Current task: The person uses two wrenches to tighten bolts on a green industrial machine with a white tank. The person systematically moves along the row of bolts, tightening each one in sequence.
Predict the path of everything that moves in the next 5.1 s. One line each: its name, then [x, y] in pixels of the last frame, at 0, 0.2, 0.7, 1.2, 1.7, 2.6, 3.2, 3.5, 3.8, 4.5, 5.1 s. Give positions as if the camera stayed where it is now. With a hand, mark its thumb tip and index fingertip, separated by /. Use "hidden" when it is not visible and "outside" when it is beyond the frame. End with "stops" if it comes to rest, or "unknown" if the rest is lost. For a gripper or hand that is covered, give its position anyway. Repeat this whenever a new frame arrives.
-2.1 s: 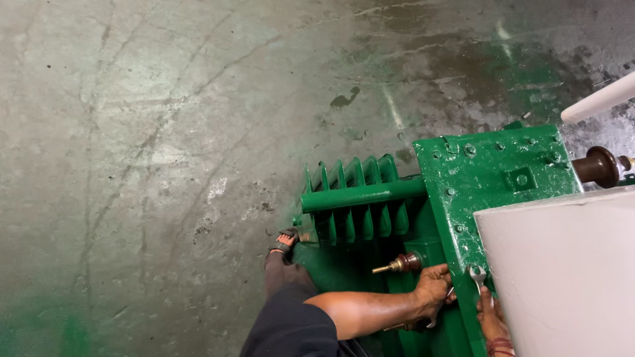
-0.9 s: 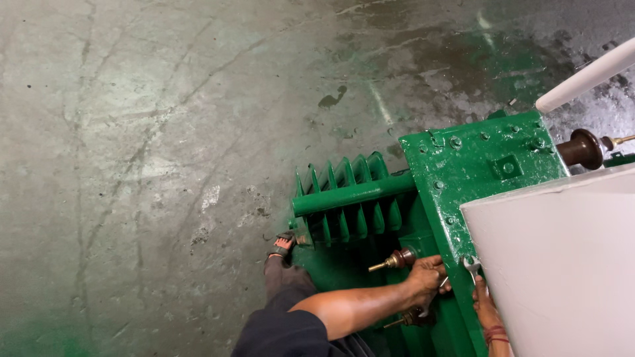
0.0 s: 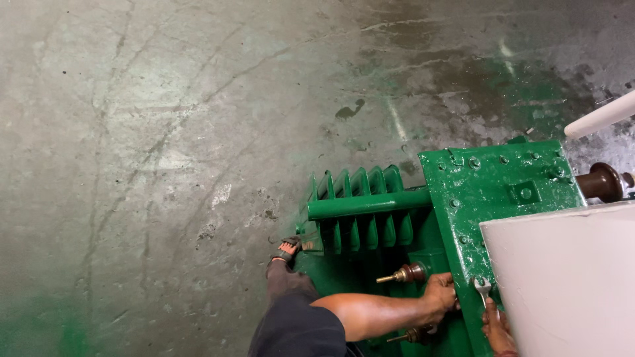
silver open-ended wrench: [486, 301] [498, 317] [442, 293] [470, 304] hidden hidden [432, 299] [470, 283] [455, 315] [469, 317] [485, 325]
silver open-ended wrench: [443, 309] [441, 272] [431, 293] [421, 272] [428, 281] [420, 259] [427, 311] [426, 265] [430, 291] [422, 282] [441, 312]
left hand: [466, 284]/[470, 281] [464, 281]/[464, 285] [445, 272]/[454, 268] [436, 263]/[442, 262] [447, 271]/[446, 278] [436, 264]/[437, 265] [447, 280]/[451, 274] [449, 262]/[451, 266] [444, 276]/[450, 274] [445, 268]/[446, 269] [466, 300]/[469, 297]
right hand: [486, 292]/[484, 297] [493, 294]/[491, 300] [462, 281]/[449, 283] [484, 300]/[472, 303] [484, 299]/[469, 302] [517, 314]/[504, 310] [457, 282]/[444, 284] [504, 286]/[492, 285] [470, 285]/[462, 286] [472, 288]/[465, 302] [486, 298]/[478, 315]

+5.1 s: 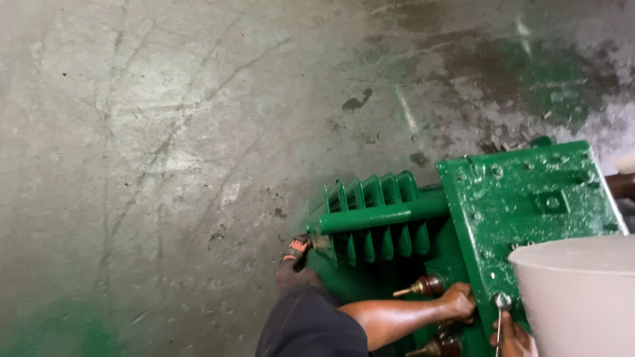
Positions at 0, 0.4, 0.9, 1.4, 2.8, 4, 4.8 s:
silver open-ended wrench: [499, 330] [489, 334] [476, 339] hidden [510, 330] [508, 326] [504, 324]
silver open-ended wrench: [453, 317] [432, 307] [441, 304] [424, 314] [464, 316] [463, 309] [462, 297]
left hand: [480, 306]/[484, 303] [454, 294]/[461, 298] [458, 289]/[460, 290] [444, 292]/[443, 291] [489, 312]/[500, 309] [484, 296]/[492, 297] [478, 293]/[488, 279]
right hand: [501, 304]/[492, 319] [534, 330]/[519, 327] [504, 311]/[491, 312] [532, 338]/[517, 335] [510, 306]/[507, 310] [511, 299]/[510, 305] [505, 297]/[507, 302]

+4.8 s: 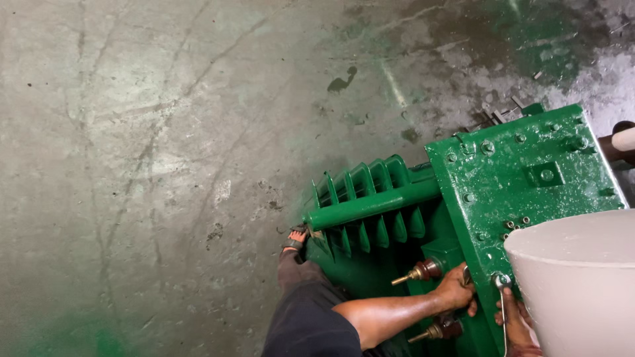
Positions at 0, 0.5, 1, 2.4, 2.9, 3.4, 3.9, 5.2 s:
silver open-ended wrench: [504, 315] [502, 312] [503, 307] outside outside outside outside outside
silver open-ended wrench: [459, 291] [457, 286] [459, 283] [492, 253] [482, 287] [470, 324] outside [470, 355]
left hand: [476, 286]/[487, 271] [473, 282]/[481, 271] [475, 283]/[490, 280] [537, 293]/[535, 284] [528, 273]/[527, 266] [518, 251]/[521, 243] [511, 344]/[491, 347] [497, 353]/[493, 349]
right hand: [505, 288]/[508, 291] [503, 284]/[503, 286] [503, 285]/[506, 285] outside outside outside outside outside

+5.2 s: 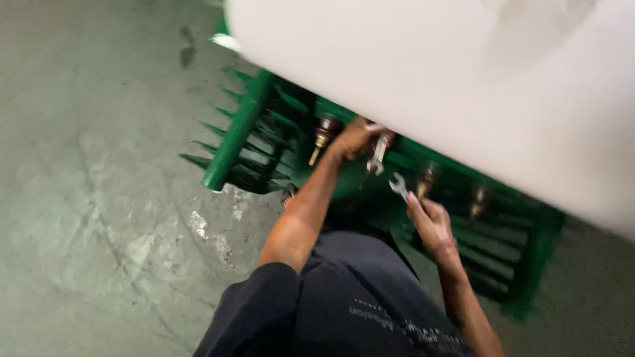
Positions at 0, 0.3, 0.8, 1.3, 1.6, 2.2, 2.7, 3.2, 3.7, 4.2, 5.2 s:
silver open-ended wrench: [413, 203] [431, 154] hidden hidden hidden hidden [363, 157] [354, 153] [347, 149] [331, 138] hidden
silver open-ended wrench: [380, 151] [388, 143] [387, 143] [364, 163] [341, 187] [366, 167] [362, 160] [357, 153] hidden hidden [402, 193]
left hand: [391, 128]/[391, 130] [398, 113]/[396, 116] [399, 115]/[397, 115] [382, 121]/[384, 123] [368, 138]/[371, 140] [378, 134]/[379, 137] [372, 125]/[374, 127] [366, 127]/[368, 127] [361, 130]/[363, 131] [362, 128]/[366, 130] [391, 159]/[391, 159]
right hand: [413, 200]/[416, 220] [435, 145]/[430, 165] [417, 125]/[419, 130] [420, 113]/[427, 120] [432, 97]/[437, 105] [413, 147]/[418, 153] [375, 131]/[364, 139] [414, 140]/[414, 137] [363, 134]/[354, 138] [351, 137]/[354, 133] unknown

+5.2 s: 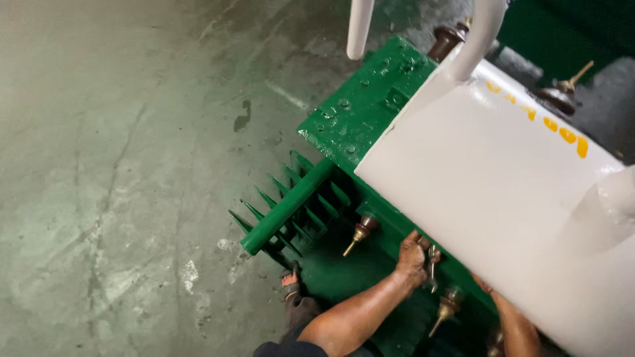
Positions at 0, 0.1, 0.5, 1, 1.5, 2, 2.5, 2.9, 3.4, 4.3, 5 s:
silver open-ended wrench: hidden hidden hidden hidden hidden [461, 237] [468, 236] [462, 235] hidden hidden [444, 244]
silver open-ended wrench: [432, 268] [406, 238] [407, 227] [386, 218] [395, 227] [416, 230] [423, 227] [408, 227] [385, 215] [418, 232] [408, 230]
left hand: [424, 232]/[426, 233] [408, 211]/[408, 207] [402, 201]/[405, 190] [401, 194]/[405, 196] [397, 200]/[403, 196] [409, 204]/[410, 198] [411, 194]/[415, 189] [404, 199]/[406, 194] [395, 194]/[398, 194] [409, 201]/[416, 196] [405, 204]/[409, 195]

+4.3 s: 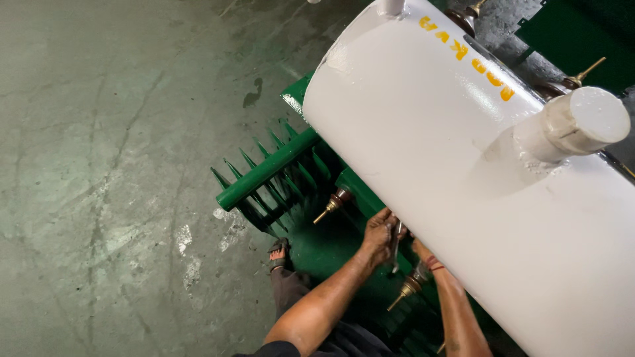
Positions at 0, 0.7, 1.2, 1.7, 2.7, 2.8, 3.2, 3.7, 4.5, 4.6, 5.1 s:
silver open-ended wrench: hidden [420, 264] hidden hidden [426, 257] [410, 254] [428, 256] hidden hidden hidden hidden
silver open-ended wrench: [396, 245] [387, 242] [367, 225] [366, 225] [378, 233] [390, 238] [384, 234] [378, 224] [389, 221] [397, 227] [390, 218]
left hand: [394, 213]/[401, 209] [389, 215]/[394, 207] [377, 206]/[384, 201] [379, 205]/[387, 201] [382, 207]/[386, 206] [388, 208]/[392, 206] [388, 208]/[388, 205] [387, 207]/[393, 205] [397, 205]/[400, 206] [405, 209]/[408, 212] [399, 206]/[400, 208]
right hand: [426, 222]/[425, 225] [431, 223]/[429, 227] [427, 221]/[425, 225] [424, 219]/[423, 224] [420, 216]/[419, 222] [417, 216]/[415, 222] [414, 217]/[414, 223] [422, 220]/[421, 227] [469, 234]/[465, 243] [464, 238]/[460, 246] [448, 215]/[444, 224]

